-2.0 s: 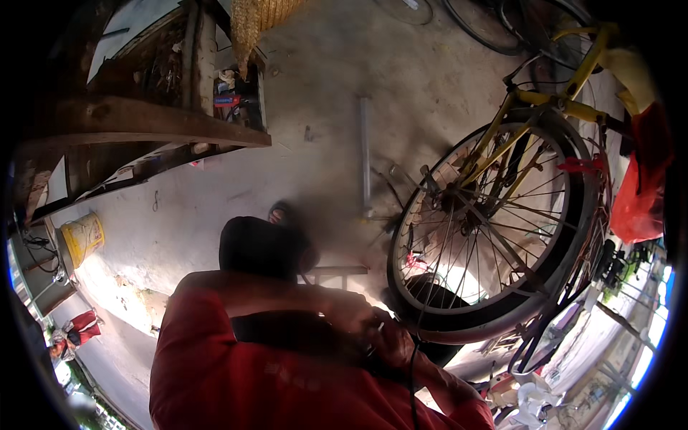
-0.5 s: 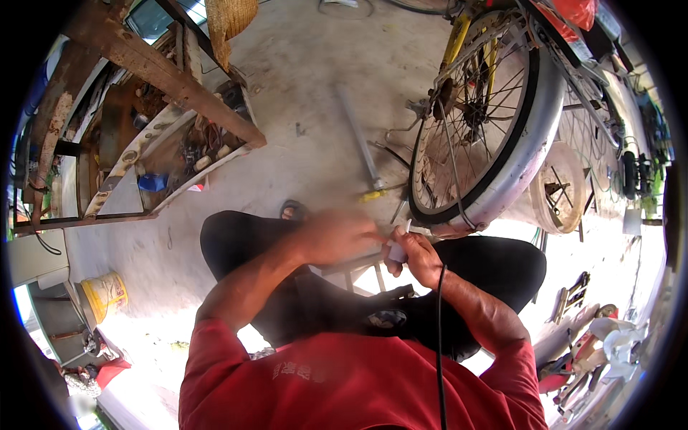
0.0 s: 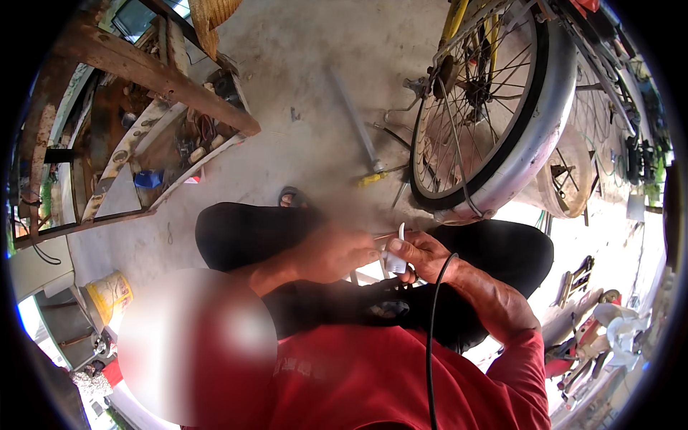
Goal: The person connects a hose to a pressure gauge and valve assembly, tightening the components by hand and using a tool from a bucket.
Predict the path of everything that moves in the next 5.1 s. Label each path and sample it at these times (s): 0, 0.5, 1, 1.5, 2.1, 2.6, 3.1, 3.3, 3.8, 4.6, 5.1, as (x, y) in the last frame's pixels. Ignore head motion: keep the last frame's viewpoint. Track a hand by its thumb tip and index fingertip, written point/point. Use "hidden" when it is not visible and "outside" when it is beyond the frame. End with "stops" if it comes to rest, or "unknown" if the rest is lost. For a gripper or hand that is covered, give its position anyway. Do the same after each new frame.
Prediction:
orange tube with white connector: (383, 235) (374, 242) (360, 260) (344, 278) (301, 269) (289, 284) (304, 313) (340, 324) (382, 326) (400, 319) (406, 355)
white plastic valve: (396, 258) (390, 255) (407, 336) (389, 336) (367, 335) (392, 336) (424, 365) (420, 379) (437, 359) (435, 308) (437, 324)
left hand: (375, 258)/(368, 255) (370, 261)/(366, 256) (391, 325)/(368, 316) (383, 361)/(373, 365) (345, 336)/(329, 325) (367, 340)/(346, 331) (381, 380)/(359, 372) (379, 401)/(365, 390) (387, 352)/(381, 365) (383, 326)/(379, 320) (388, 346)/(379, 351)
right hand: (390, 240)/(389, 262) (396, 274)/(385, 242) (407, 324)/(405, 334) (410, 343)/(418, 336) (460, 361)/(428, 319) (377, 332)/(376, 316) (399, 384)/(396, 380) (405, 394)/(402, 375) (422, 340)/(415, 333) (411, 345)/(407, 326) (417, 357)/(400, 348)

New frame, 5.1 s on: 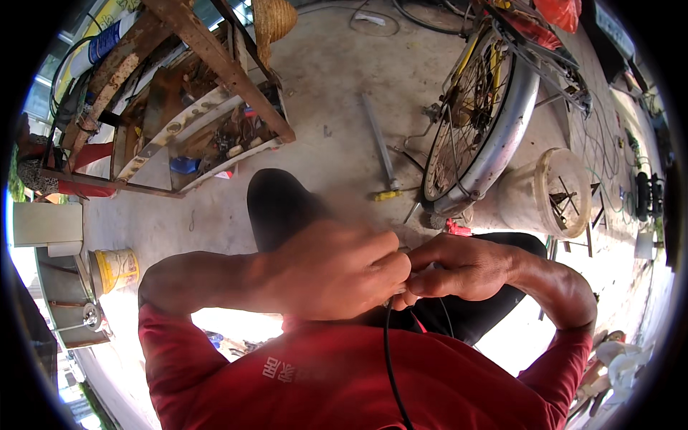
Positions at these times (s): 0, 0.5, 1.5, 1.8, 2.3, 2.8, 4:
orange tube with white connector: (400, 292) (370, 248) (319, 221) (307, 214) (340, 254) (294, 243) (365, 237)
white plastic valve: (428, 268) hidden hidden hidden hidden (409, 310) (388, 284)
left hand: (385, 281)/(377, 275) (394, 313)/(372, 319) (375, 302)/(358, 292) (372, 304)/(349, 294) (383, 321)/(366, 333) (373, 306)/(350, 291) (355, 287)/(358, 309)
right hand: (409, 293)/(396, 295) (423, 305)/(421, 292) (397, 313)/(388, 316) (395, 315)/(386, 315) (410, 316)/(413, 307) (404, 284)/(402, 317) (379, 299)/(381, 283)

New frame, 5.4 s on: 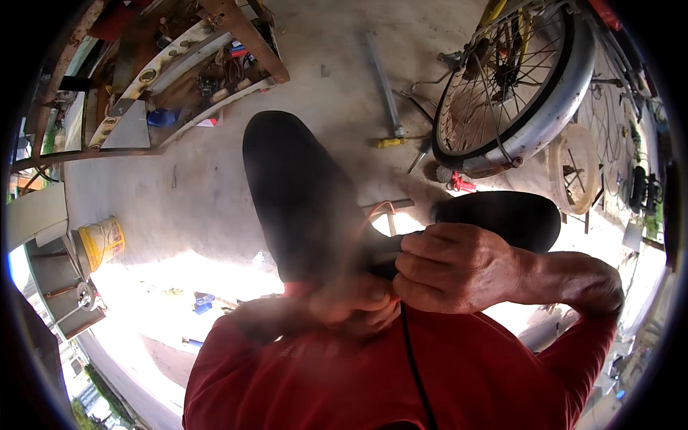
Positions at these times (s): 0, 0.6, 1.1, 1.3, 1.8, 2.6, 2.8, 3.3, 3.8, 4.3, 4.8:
orange tube with white connector: (376, 210) (348, 201) (347, 210) (381, 218) (409, 248) (397, 227) (394, 222) (387, 211) (351, 151) (322, 112) (317, 86)
white plastic valve: hidden (438, 292) (435, 274) (433, 267) (430, 251) (414, 248) (410, 248) (402, 247) (414, 240) (440, 251) (436, 251)
left hand: (384, 295)/(372, 322) (388, 277)/(386, 269) (391, 325)/(377, 327) (389, 321)/(372, 336) (394, 259)/(402, 258) (422, 253)/(414, 239) (415, 250)/(406, 239) (374, 231)/(381, 219) (354, 176)/(387, 175) (409, 188)/(437, 187) (390, 161)/(434, 186)
right hand: (421, 285)/(419, 279) (412, 281)/(405, 297) (413, 329)/(415, 312) (430, 306)/(426, 298) (425, 264)/(432, 242) (439, 252)/(442, 241) (427, 251)/(435, 237) (390, 252)/(385, 247) (408, 211)/(398, 231) (452, 220)/(436, 239) (447, 228)/(429, 243)

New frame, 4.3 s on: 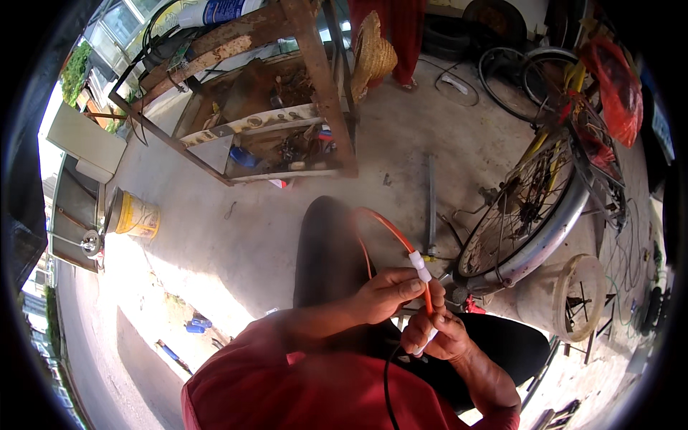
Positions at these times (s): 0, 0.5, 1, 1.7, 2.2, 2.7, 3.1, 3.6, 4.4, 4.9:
orange tube with white connector: (376, 216) (388, 198) (482, 182) (475, 186) (511, 184) (440, 174) (286, 131) (266, 193) (327, 205) (333, 163)
white plastic valve: (428, 338) (424, 337) (406, 385) (401, 354) hidden hidden hidden hidden (435, 285) (431, 291)
left hand: (417, 282)/(437, 288) (409, 260)/(433, 284) (447, 309)/(423, 353) (440, 309)/(418, 331) (374, 324)/(358, 345) (338, 341)/(327, 352) (269, 194)/(277, 235) (269, 213)/(279, 230) (329, 234)/(330, 239) (296, 199)/(294, 192)
right hand: (443, 316)/(428, 328) (438, 321)/(422, 331) (434, 353)/(420, 362) (407, 340)/(391, 344) (397, 343)/(388, 344) (394, 333)/(393, 320) (417, 328)/(422, 323) (424, 288)/(419, 293) (427, 304)/(423, 291) (418, 297)/(424, 279)

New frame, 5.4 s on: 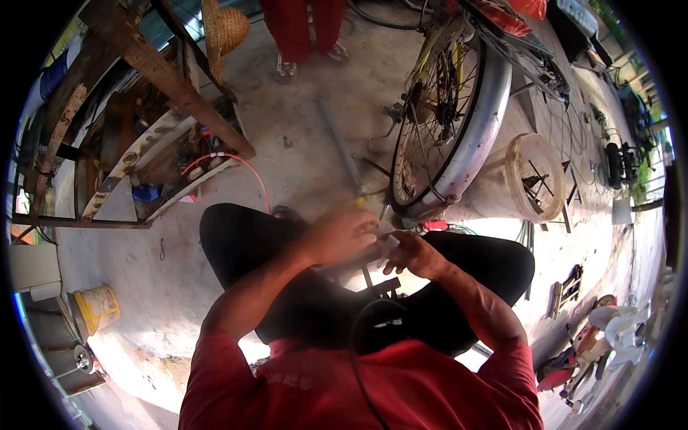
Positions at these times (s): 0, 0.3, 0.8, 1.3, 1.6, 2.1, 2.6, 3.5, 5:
white plastic valve: (387, 245) (395, 247) (376, 248) (388, 238) (378, 223) (339, 155) (341, 151) (319, 150) (293, 184)
red pressure gauge inflator: (434, 226) (434, 226) (434, 226) (434, 226) hidden hidden hidden (383, 204) (272, 189)
green air hose: (473, 229) (473, 229) (473, 229) (473, 229) (473, 229) (473, 229) (473, 229) (491, 222) (433, 154)
left hand: (369, 239)/(373, 222) (386, 257)/(396, 238) (370, 250)/(369, 241) (380, 238)/(382, 239) (373, 218)/(378, 221) (330, 158)/(339, 155) (331, 153)/(343, 151) (317, 159)/(322, 149) (291, 195)/(291, 177)
right hand: (385, 252)/(379, 242) (396, 249)/(392, 257) (408, 259)/(412, 262) (437, 238)/(439, 230) (437, 237)/(443, 226) (422, 214)/(425, 204) (419, 209)/(420, 200) (411, 224)/(410, 216) (539, 243)/(539, 243)

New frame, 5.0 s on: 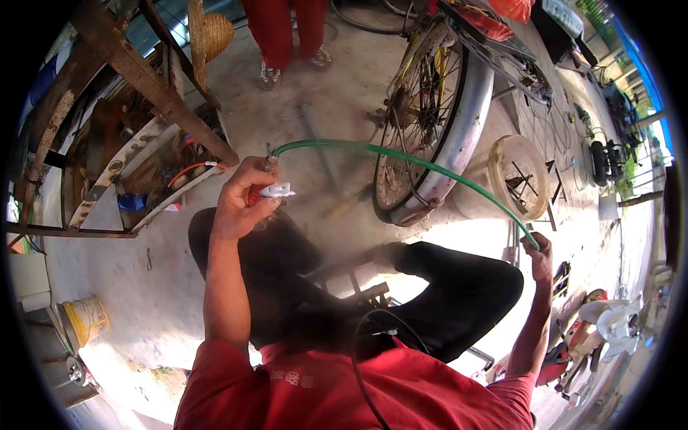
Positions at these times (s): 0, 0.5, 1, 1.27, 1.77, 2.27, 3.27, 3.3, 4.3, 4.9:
white plastic valve: (276, 191) (339, 251) (347, 277) (350, 280) (354, 291) (349, 291) (359, 287) (359, 288) (329, 270) hidden
red pressure gauge inflator: (256, 197) hidden hidden hidden hidden hidden hidden hidden (325, 216) (313, 231)
green air hose: (414, 159) (465, 208) (477, 237) (463, 346) (458, 260) (444, 239) (467, 230) (467, 231) (496, 256) (495, 253)
left hand: (275, 202)/(275, 184) (322, 250)/(331, 240) (336, 279)/(345, 272) (335, 278)/(344, 272) (343, 287)/(352, 284) (340, 291)/(348, 287) (350, 289)/(357, 285) (350, 290)/(359, 285) (313, 267)/(336, 254) (317, 218)/(327, 229)
right hand: (525, 242)/(525, 242) (625, 235)/(611, 224) (634, 226)/(631, 223) (636, 227)/(624, 229) (373, 276)/(373, 281) (366, 283)/(375, 280) (372, 276)/(381, 287) (372, 277)/(380, 287) (373, 244)/(376, 264) (355, 265)/(351, 280)

